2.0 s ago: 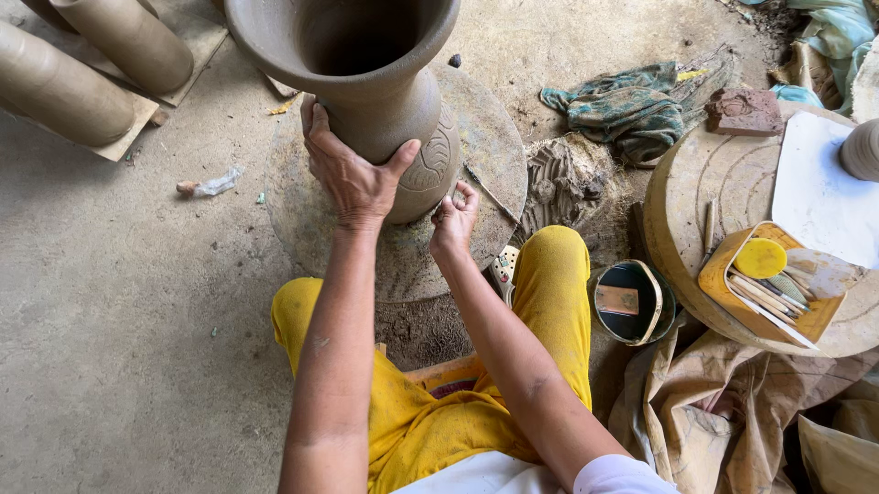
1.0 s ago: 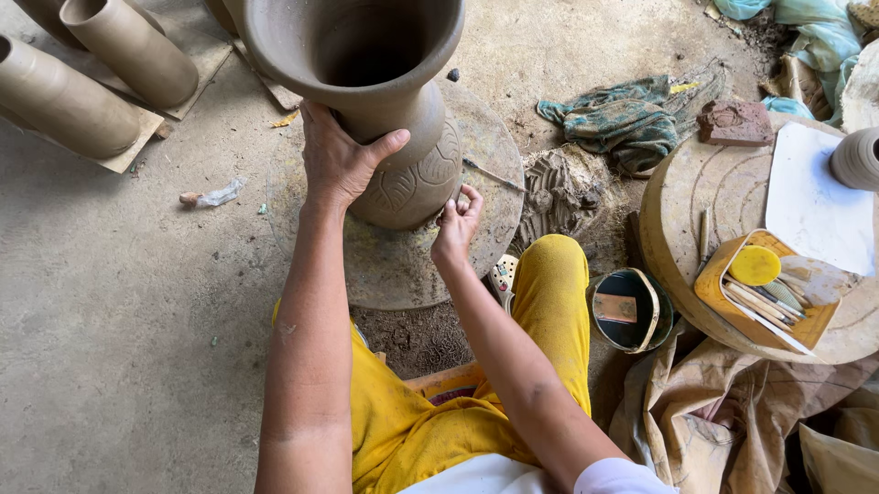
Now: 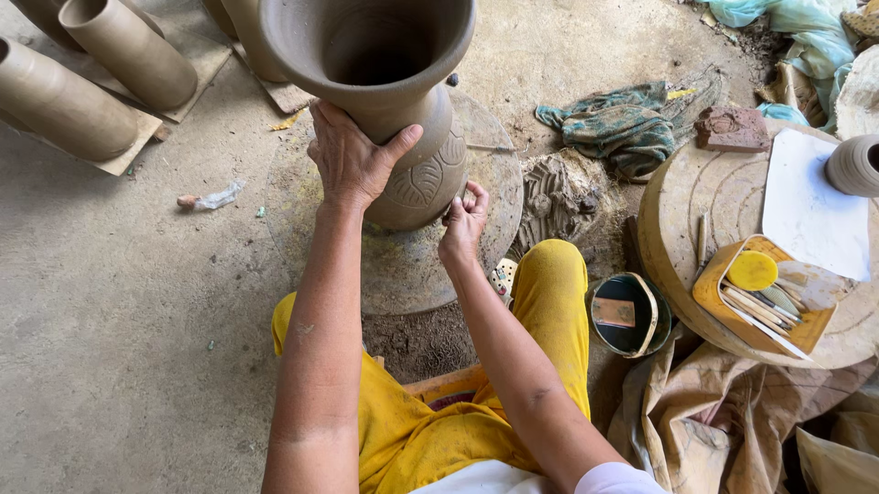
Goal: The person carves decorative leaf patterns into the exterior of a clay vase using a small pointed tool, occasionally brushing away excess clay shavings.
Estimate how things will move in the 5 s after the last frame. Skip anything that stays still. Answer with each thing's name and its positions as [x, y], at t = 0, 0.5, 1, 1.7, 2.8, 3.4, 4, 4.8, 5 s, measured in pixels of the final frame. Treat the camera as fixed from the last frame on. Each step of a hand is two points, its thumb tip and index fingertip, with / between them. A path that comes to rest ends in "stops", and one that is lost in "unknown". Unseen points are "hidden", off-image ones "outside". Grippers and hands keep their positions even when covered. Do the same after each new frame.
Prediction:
clay vase with leaf carvings: [391, 114] [387, 105] [388, 106] [390, 102] [384, 107] [393, 101] [391, 105] [388, 95] [386, 93]
left hand: [426, 131]/[329, 80] [421, 125]/[336, 74] [416, 131]/[343, 88] [424, 117]/[342, 78] [420, 124]/[332, 78] [419, 120]/[339, 80] [424, 121]/[335, 72] [426, 111]/[338, 73] [427, 108]/[332, 69]
right hand: [453, 195]/[465, 183] [442, 213]/[451, 204] [452, 197]/[465, 184] [444, 205]/[454, 197] [445, 205]/[458, 191] [448, 201]/[461, 187] [445, 201]/[459, 188] [442, 200]/[458, 184] [441, 192]/[458, 176]

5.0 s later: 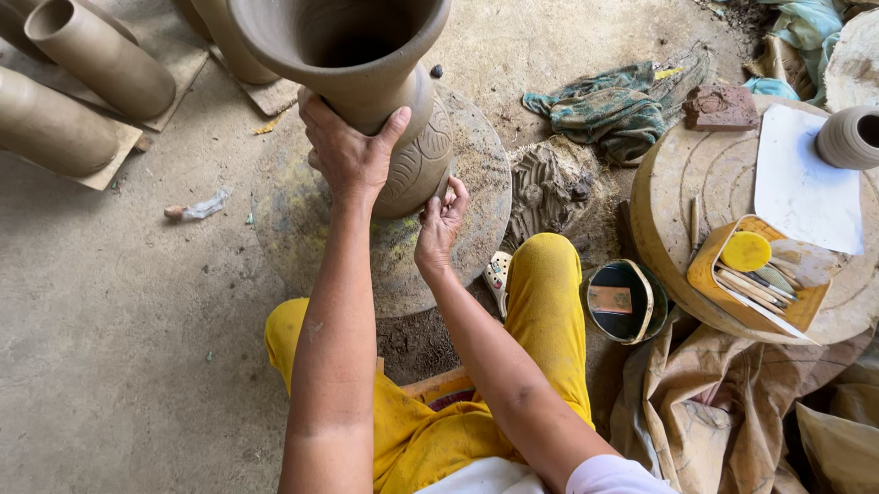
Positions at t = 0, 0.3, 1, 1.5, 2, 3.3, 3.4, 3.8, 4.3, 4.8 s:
small flat scraper blade: [434, 202] [434, 195] [439, 192] [430, 207] [422, 210] [442, 184] [436, 188] [441, 184] [440, 181] [424, 206]
left hand: [411, 111]/[312, 77] [409, 111]/[309, 85] [407, 117]/[314, 76] [396, 122]/[317, 83] [399, 111]/[307, 80] [405, 116]/[308, 79] [410, 110]/[311, 70] [409, 112]/[305, 76] [404, 115]/[304, 83] [399, 117]/[307, 83]
right hand: [432, 195]/[449, 177] [434, 197]/[450, 178] [435, 191]/[448, 175] [432, 199]/[444, 190] [425, 204]/[435, 195] [434, 186]/[446, 167] [431, 183]/[441, 164] [437, 189]/[445, 168] [435, 185]/[442, 165] [429, 200]/[439, 190]

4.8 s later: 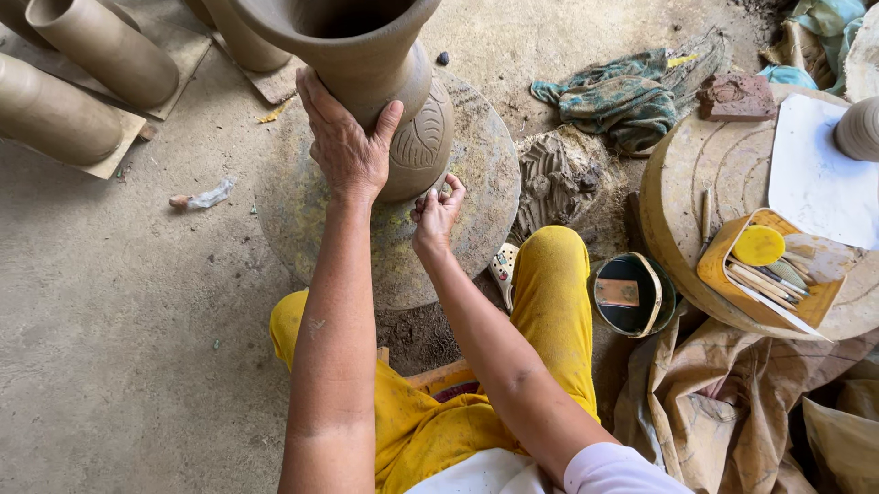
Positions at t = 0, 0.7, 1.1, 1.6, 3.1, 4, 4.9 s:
small flat scraper blade: [429, 196] [416, 201] [432, 183] [452, 163] [429, 188] [421, 185] [425, 181]
right hand: [434, 189]/[444, 179] [415, 196]/[427, 190] [431, 184]/[443, 168] [448, 165]/[455, 148] [432, 183]/[443, 171] [417, 188]/[431, 174] [418, 180]/[435, 165]

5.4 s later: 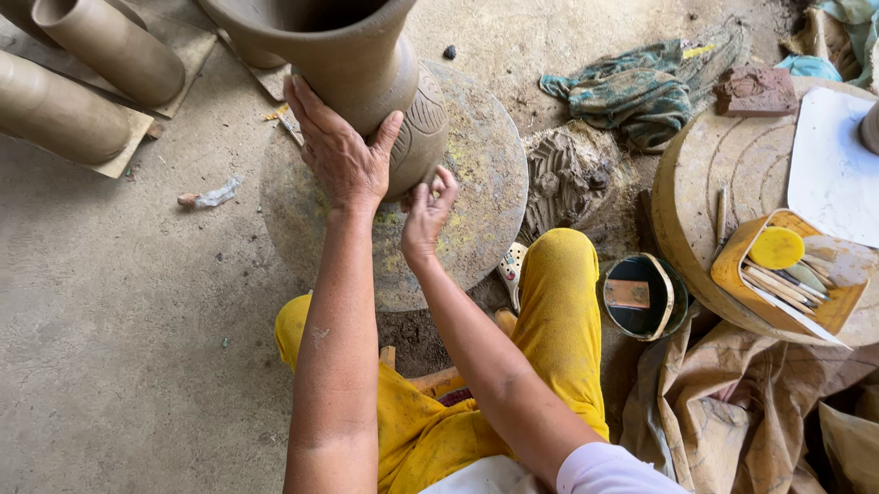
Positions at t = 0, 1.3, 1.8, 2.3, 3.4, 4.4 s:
clay vase with leaf carvings: [357, 77] [361, 78] [356, 77] [364, 86] [352, 104] [352, 104]
small flat scraper blade: [424, 185] [422, 193] [431, 178] [433, 184] [396, 183] [391, 195]
left hand: [403, 112]/[299, 76] [404, 118]/[306, 83] [396, 121]/[299, 88] [384, 165]/[306, 115] [367, 280]/[340, 261] [370, 275]/[344, 257]
right hand: [423, 183]/[437, 167] [426, 189]/[434, 181] [426, 176]/[440, 160] [429, 184]/[440, 168] [420, 188]/[418, 191] [419, 198]/[411, 194]

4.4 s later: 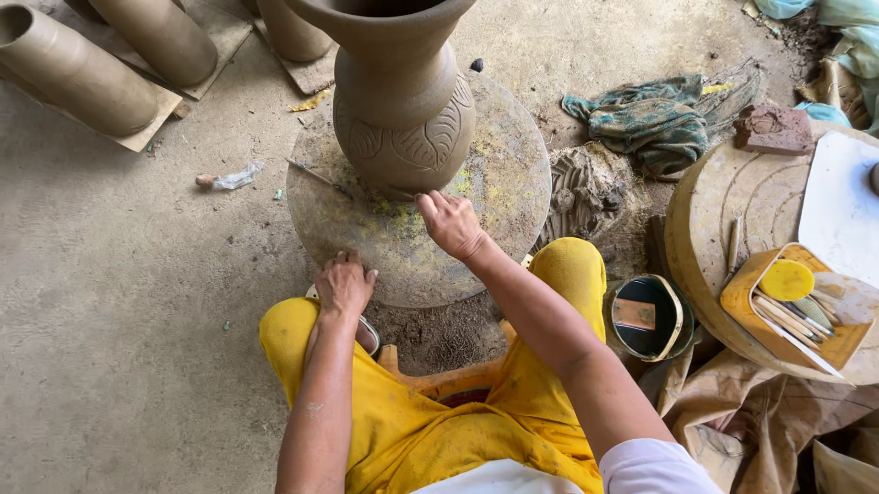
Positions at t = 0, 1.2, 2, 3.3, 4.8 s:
thin pointed carving tool: [319, 177] [319, 177] [319, 177] [319, 177] [417, 281]
small flat scraper blade: [404, 192] [401, 195] [398, 202] [412, 212] [475, 214]
left hand: [374, 269]/[350, 249] [362, 269]/[346, 242] [355, 264]/[345, 235] [362, 265]/[362, 260] [384, 286]/[388, 292]
right hand: [431, 198]/[424, 193] [423, 201]/[423, 204] [420, 209]/[417, 211] [417, 232]/[415, 226] [421, 279]/[407, 265]

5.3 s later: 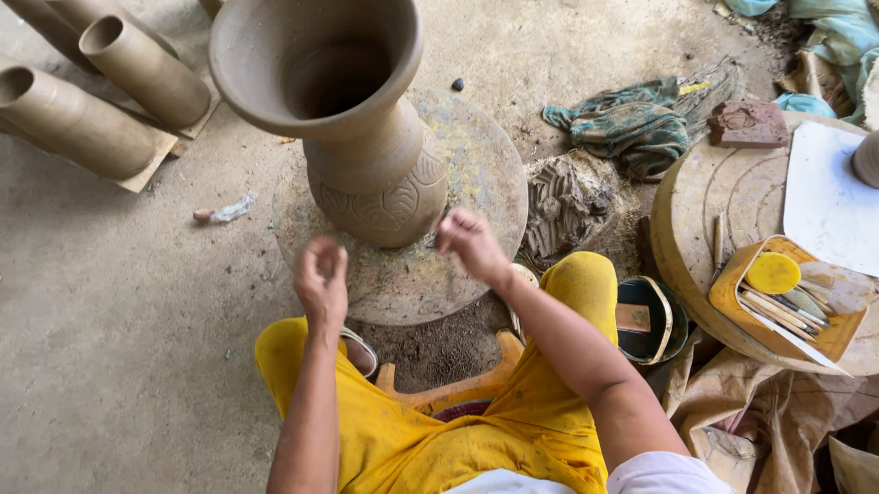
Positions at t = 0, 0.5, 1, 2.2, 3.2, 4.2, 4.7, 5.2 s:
clay vase with leaf carvings: [354, 126] [352, 127] [339, 108] [313, 81] stops
thin pointed carving tool: [446, 226] [488, 227] [508, 167] [379, 23] [405, 12] [393, 35] [395, 29] [388, 25]
left hand: [344, 251]/[333, 246] [392, 123]/[282, 97] [359, 98]/[274, 75] [330, 83]/[276, 46] [328, 85]/[262, 61] [326, 83]/[255, 73] [321, 79]/[248, 77] [319, 78]/[249, 80]
right hand: [444, 223]/[439, 234] [480, 199]/[485, 184] [492, 189]/[477, 183] [408, 163]/[415, 165] [410, 158]/[414, 159] [414, 163]/[422, 167] [415, 167]/[419, 170] [413, 169]/[418, 176]

